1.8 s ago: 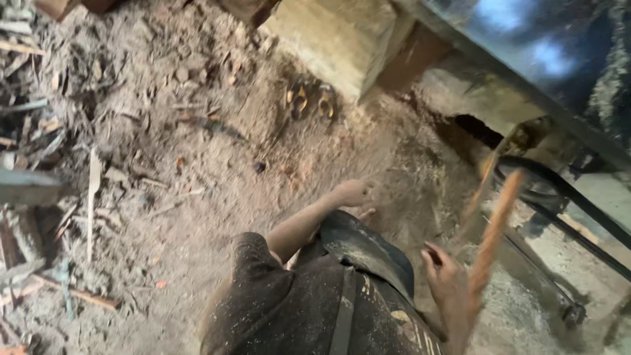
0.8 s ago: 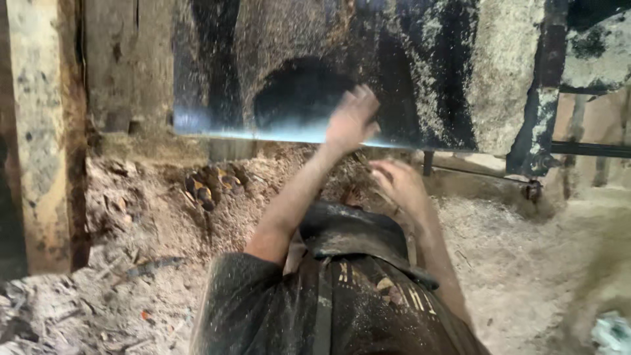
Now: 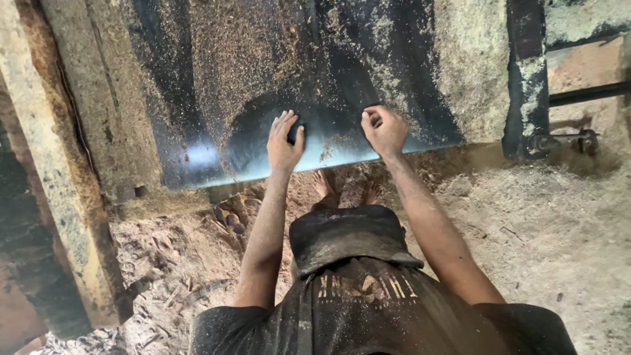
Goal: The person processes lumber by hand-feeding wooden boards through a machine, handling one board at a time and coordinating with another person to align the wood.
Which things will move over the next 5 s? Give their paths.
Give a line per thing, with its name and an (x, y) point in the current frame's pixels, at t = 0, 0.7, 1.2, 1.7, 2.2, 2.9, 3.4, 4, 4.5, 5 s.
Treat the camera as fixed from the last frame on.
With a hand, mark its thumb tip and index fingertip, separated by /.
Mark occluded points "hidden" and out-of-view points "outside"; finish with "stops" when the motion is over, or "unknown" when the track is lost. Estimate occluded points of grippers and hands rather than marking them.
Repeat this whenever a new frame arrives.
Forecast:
narrow wood slab with dark mottled bark: hidden hidden (321, 15) (324, 40) (315, 57) (332, 129) (340, 190) (359, 289) outside outside
left hand: (301, 127)/(296, 116) (314, 120)/(313, 115) (314, 120)/(312, 113) (307, 115)/(307, 110) (336, 50)/(296, 24) (341, 137)/(314, 108) (359, 204)/(325, 174) (375, 298)/(341, 263) outside/(350, 352) outside
right hand: (365, 114)/(368, 110) (343, 86)/(348, 86) outside (307, 41)/(317, 12) (303, 95)/(325, 61) (314, 175)/(339, 140) (331, 232)/(346, 197) (352, 317)/(362, 286) outside outside

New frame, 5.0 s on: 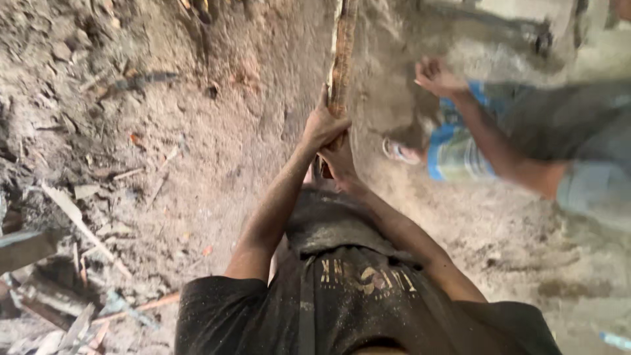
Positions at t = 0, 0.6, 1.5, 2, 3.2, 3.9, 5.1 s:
narrow wood slab with dark mottled bark: (341, 74) (394, 179) (471, 31) (471, 31) hidden hidden hidden
left hand: (346, 119)/(320, 83) (396, 230)/(380, 185) (282, 94)/(275, 79) outside outside outside outside
right hand: (313, 143)/(332, 117) (395, 232)/(388, 219) (356, 65)/(353, 56) outside outside outside outside

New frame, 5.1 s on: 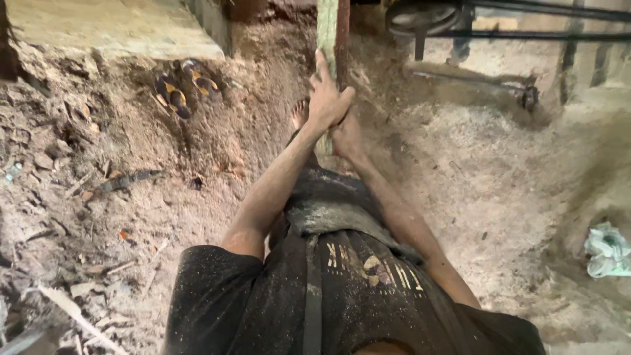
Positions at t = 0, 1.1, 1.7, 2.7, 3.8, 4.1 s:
thin plank with pale green bark edge: (332, 59) outside outside stops
long orange sawn board: hidden (400, 13) outside outside stops
left hand: (351, 89)/(312, 47) outside outside outside outside outside
right hand: (327, 113)/(330, 92) (418, 201)/(447, 199) (393, 71)/(424, 68) outside outside (355, 15)/outside

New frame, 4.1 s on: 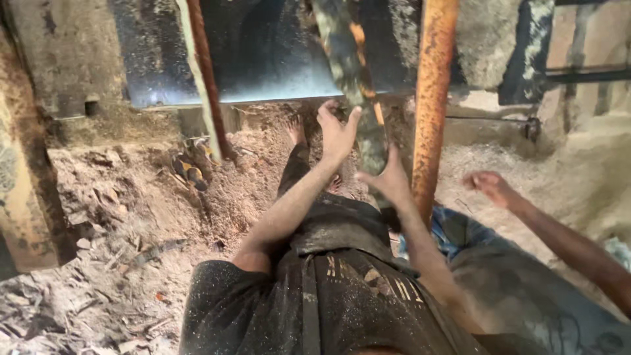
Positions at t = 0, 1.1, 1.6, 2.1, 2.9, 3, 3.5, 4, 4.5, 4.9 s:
dark bark-covered offcut: (357, 94) outside outside outside hidden hidden hidden hidden hidden hidden
long green bark slab with orange edge: hidden hidden hidden hidden outside outside (333, 4) (337, 120) (344, 245) (375, 243)
left hand: (363, 111)/(337, 99) (273, 25)/(268, 22) outside/(276, 8) outside (180, 43)/(189, 40) (239, 23)/(241, 21) (359, 14)/outside (354, 121)/(327, 89) (335, 230)/(330, 215) (381, 227)/(365, 201)
right hand: (359, 171)/(386, 139) (433, 20)/(448, 2) (336, 13)/outside (341, 8)/(346, 9) outside outside (343, 53)/(350, 38) (333, 147)/(343, 129) (352, 281)/(353, 268) (368, 325)/(388, 312)

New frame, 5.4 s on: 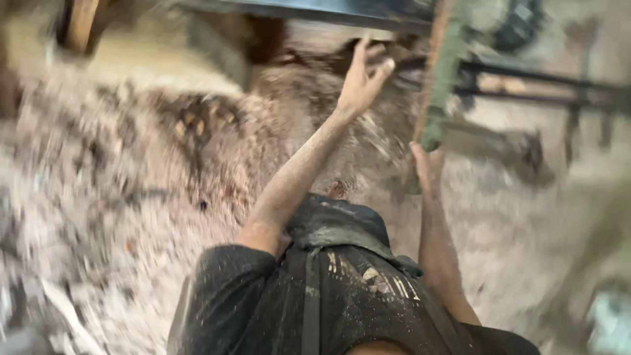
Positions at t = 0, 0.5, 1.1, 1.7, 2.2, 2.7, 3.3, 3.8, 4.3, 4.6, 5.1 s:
long green bark slab with orange edge: (439, 84) outside stops
left hand: (388, 67)/(366, 36) (254, 109)/(249, 106) (352, 64)/(356, 66) (332, 27)/(332, 24) outside outside outside (301, 5)/outside (307, 14)/outside outside outside
right hand: (411, 147)/(428, 138) (451, 95)/(472, 90) (405, 48)/(407, 45) unknown

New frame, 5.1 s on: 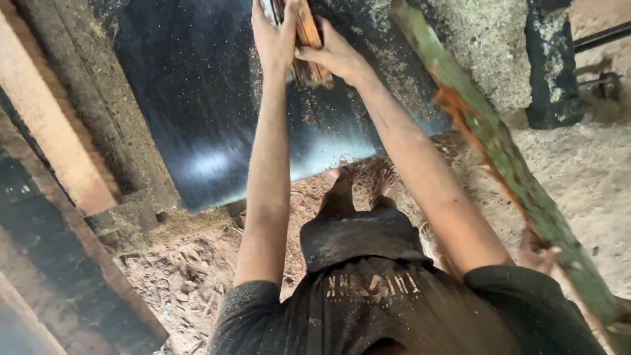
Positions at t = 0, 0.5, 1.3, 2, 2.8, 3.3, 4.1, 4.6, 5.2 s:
thick orange board with pale bark side: (304, 39) (326, 101) (369, 228) (402, 317) outside outside outside (379, 308) (279, 206)
left hand: (294, 6)/outside (337, 90)/(288, 67) (384, 234)/(345, 206) (404, 319)/(393, 288) outside/(409, 351) outside outside (395, 349)/(368, 316) (271, 214)/(232, 215)
right hand: (298, 57)/(310, 20) (324, 147)/(335, 93) (383, 238)/(365, 225) (415, 327)/(395, 314) outside outside outside (394, 313)/(382, 300) (411, 249)/(413, 230)

